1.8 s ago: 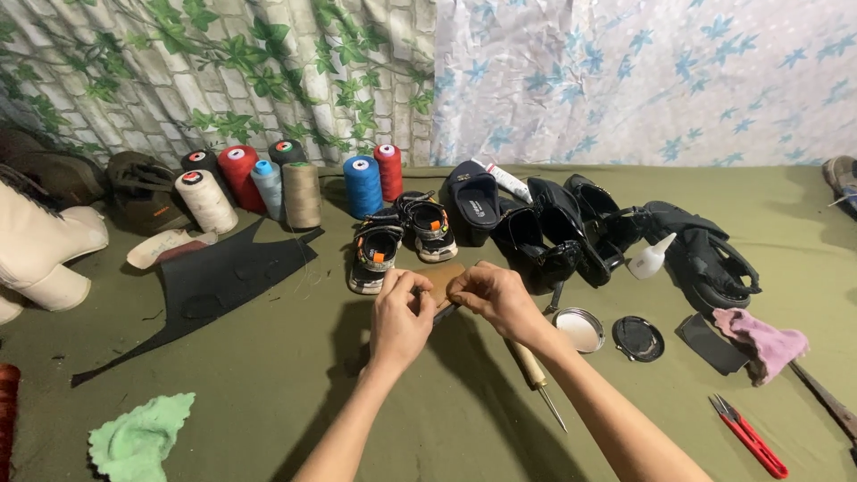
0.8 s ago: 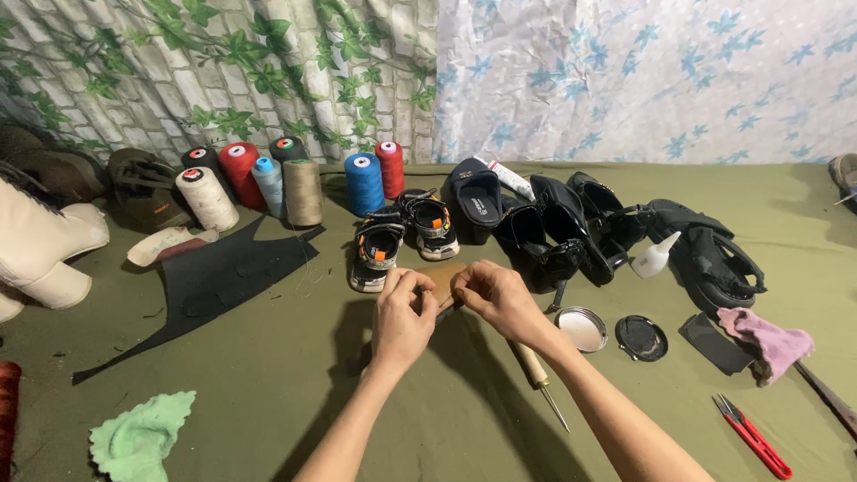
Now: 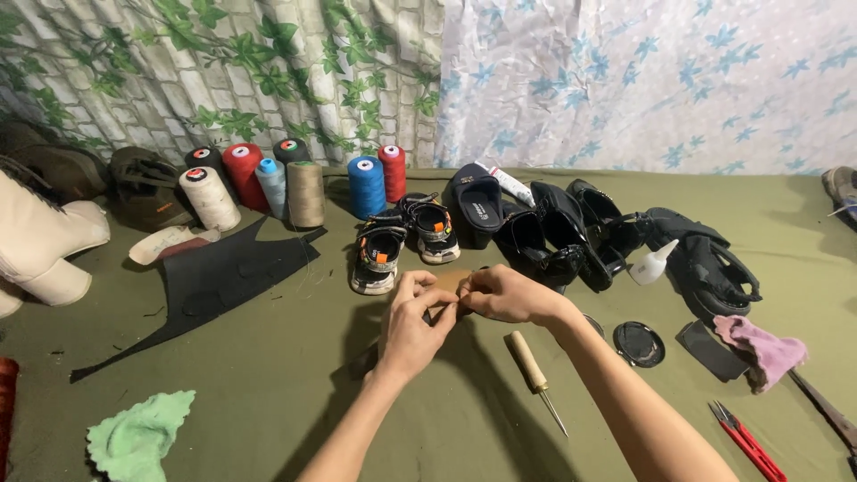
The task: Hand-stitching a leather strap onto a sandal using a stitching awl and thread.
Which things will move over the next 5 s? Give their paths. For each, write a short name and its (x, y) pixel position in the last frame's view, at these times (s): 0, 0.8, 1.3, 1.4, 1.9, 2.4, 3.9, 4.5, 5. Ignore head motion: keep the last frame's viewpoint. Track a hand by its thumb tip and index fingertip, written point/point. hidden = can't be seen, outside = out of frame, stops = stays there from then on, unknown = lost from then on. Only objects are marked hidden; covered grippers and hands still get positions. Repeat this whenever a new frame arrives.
black slide sandal with tan leather strap: (443, 285) (436, 303) (436, 301) (435, 301) (434, 303) (429, 301) (432, 300) (437, 289) (437, 288)
right hand: (460, 302)/(464, 309) (459, 290)/(463, 296) (457, 300)/(457, 296) (458, 301)/(456, 297) (463, 295)/(461, 292) (460, 288)/(461, 285) (461, 289)/(454, 289) (465, 288)/(467, 286) (458, 291)/(458, 289)

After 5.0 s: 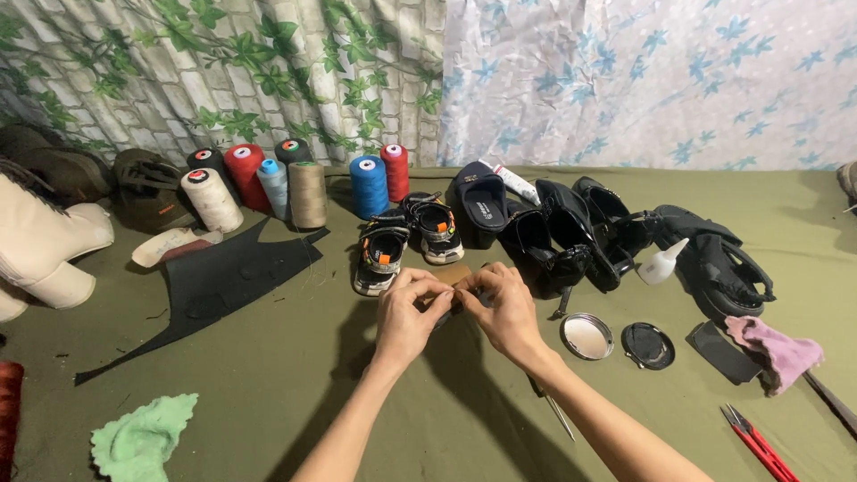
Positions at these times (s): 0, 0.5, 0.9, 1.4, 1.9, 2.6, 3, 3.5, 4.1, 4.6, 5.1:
black slide sandal with tan leather strap: (439, 291) (439, 290) (420, 325) (421, 327) (424, 326) (417, 324) (420, 321) (421, 326) (422, 320) (423, 321) (432, 310)
left hand: (448, 295)/(450, 290) (445, 294)/(446, 291) (440, 286)/(443, 295) (447, 286)/(443, 289) (439, 289)/(441, 293) (435, 297)/(431, 301) (446, 271)/(445, 275) (426, 298)/(418, 297) (442, 248)/(434, 259) (510, 267)/(506, 271) (440, 286)/(425, 297)
right hand: (461, 293)/(461, 292) (455, 295)/(460, 296) (453, 295)/(452, 288) (456, 292)/(461, 290) (456, 290)/(463, 286) (453, 288)/(460, 284) (461, 295)/(461, 286) (467, 301)/(459, 290) (467, 299)/(462, 291) (454, 292)/(454, 295) (472, 277)/(463, 277)

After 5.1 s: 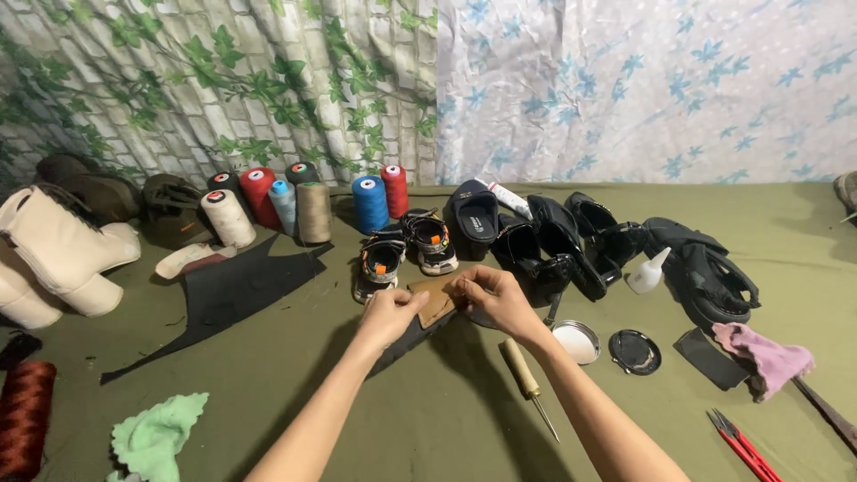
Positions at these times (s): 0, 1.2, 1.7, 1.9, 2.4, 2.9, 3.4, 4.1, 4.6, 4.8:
black slide sandal with tan leather strap: (422, 316) (408, 344) (403, 339) stops
wooden-handled stitching awl: (528, 384) (528, 384) (528, 384) (525, 382) (518, 377) (542, 386) (505, 327) (445, 338) (437, 338) (438, 338)
length of dark stitching thread: hidden (458, 340) (464, 321) (421, 364) (406, 410) stops
left hand: (430, 294)/(417, 306) (407, 344)/(395, 352) (410, 333)/(391, 341) (410, 331)/(384, 335) (410, 326)/(371, 333) (405, 327)/(384, 329) (406, 331)/(384, 332) (397, 324)/(381, 340) stops
right hand: (456, 284)/(449, 285) (483, 326)/(476, 328) (501, 313)/(492, 314) (479, 338)/(470, 339) (508, 406)/(515, 407) (516, 372)/(527, 349) (503, 324)/(525, 302) (458, 348)/(462, 343) (446, 351)/(444, 343) (450, 351)/(444, 342)

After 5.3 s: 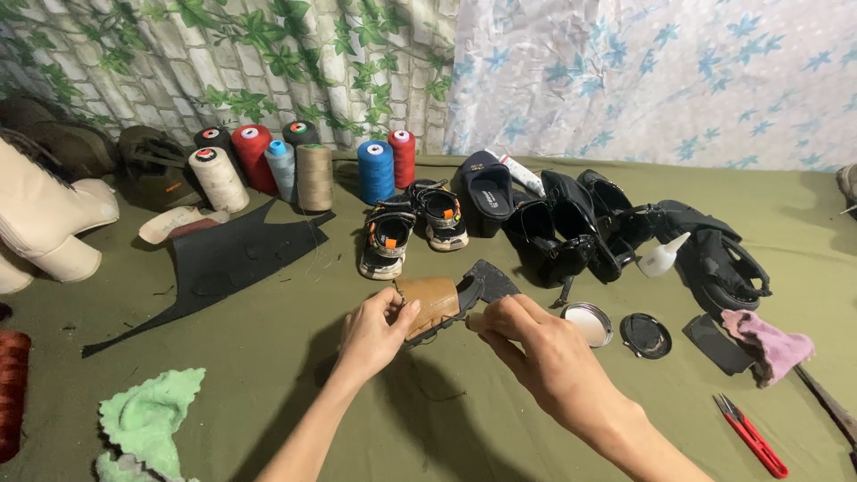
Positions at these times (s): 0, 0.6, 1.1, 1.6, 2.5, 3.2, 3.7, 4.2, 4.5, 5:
black slide sandal with tan leather strap: (418, 313) (418, 312) (415, 313) (419, 315) (379, 276) (390, 343) (407, 342) (419, 345) (419, 335) (431, 349)
wooden-handled stitching awl: (478, 323) (472, 325) (471, 324) (470, 330) (453, 318) (497, 256) (490, 252) (495, 282) (471, 367) (441, 376)
length of dark stitching thread: (428, 388) (432, 389) (431, 390) (431, 391) (414, 300) hidden hidden hidden hidden (448, 288)
left hand: (416, 301)/(397, 318) (415, 301)/(397, 315) (417, 298)/(394, 318) (421, 305)/(396, 320) (363, 267)/(354, 293) (419, 344)/(393, 323) (460, 341)/(405, 316) (401, 329)/(395, 289) (412, 302)/(406, 281) (401, 317)/(395, 312)
right hand: (483, 334)/(482, 330) (479, 341)/(477, 331) (488, 331)/(503, 336) (491, 332)/(495, 340) (444, 338)/(441, 327) (495, 275)/(498, 265) (493, 270)/(498, 260) (492, 306)/(490, 286) (472, 381)/(468, 353) (447, 397)/(452, 386)

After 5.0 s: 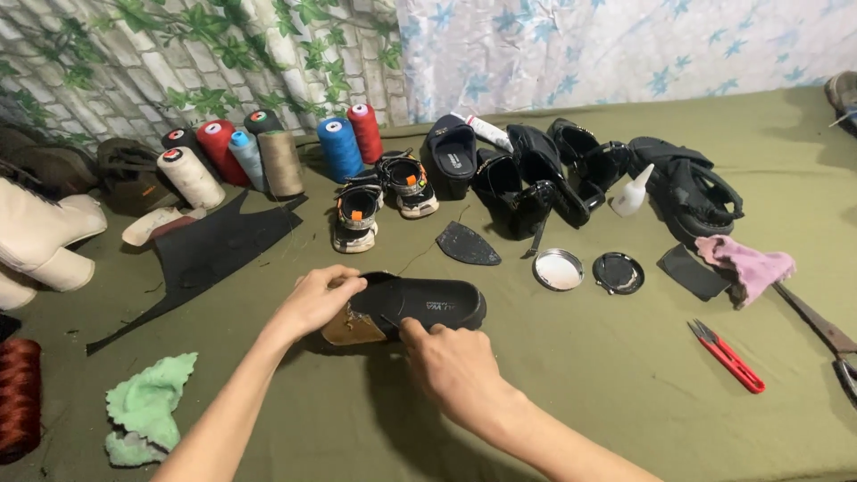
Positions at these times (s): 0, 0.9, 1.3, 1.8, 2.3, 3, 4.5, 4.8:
black slide sandal with tan leather strap: (398, 308) (391, 288) (395, 288) (397, 293) (398, 290) (395, 289) (397, 299) (384, 305)
wooden-handled stitching awl: (403, 329) hidden hidden hidden hidden hidden (409, 308) (423, 332)
left hand: (361, 280)/(361, 278) (360, 255)/(361, 271) (361, 262)/(358, 276) (374, 275)/(361, 281) (371, 271)/(361, 282) (369, 270)/(361, 284) (385, 314)/(355, 286) (408, 346)/(373, 347)
right hand: (414, 349)/(419, 339) (424, 301)/(400, 279) (428, 320)/(397, 292) (429, 336)/(406, 302) (419, 321)/(410, 301) (413, 322)/(404, 298) (421, 330)/(415, 298) (437, 349)/(423, 311)

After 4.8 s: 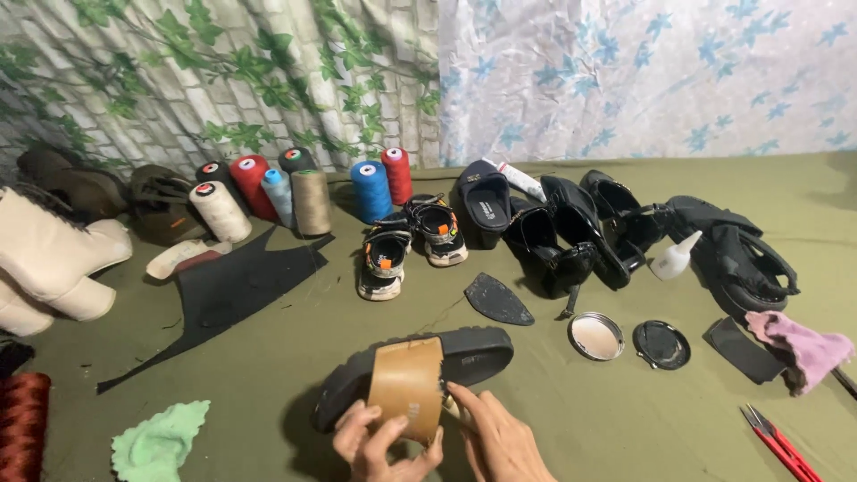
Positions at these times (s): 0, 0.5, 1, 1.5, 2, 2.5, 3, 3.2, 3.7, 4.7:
wooden-handled stitching awl: (453, 407) (440, 411) (433, 398) (405, 380) hidden hidden hidden hidden hidden hidden
left hand: (437, 424)/(400, 424) (425, 426)/(383, 393) (393, 349)/(372, 340) (382, 351)/(369, 341) stops
right hand: (466, 426)/(454, 383) (451, 434)/(438, 391) (440, 419)/(440, 395) (428, 411)/(415, 371) (427, 406)/(408, 364) (427, 405)/(406, 365) (424, 402)/(405, 367) (421, 400)/(405, 367) (422, 404)/(409, 362) (421, 414)/(405, 363)

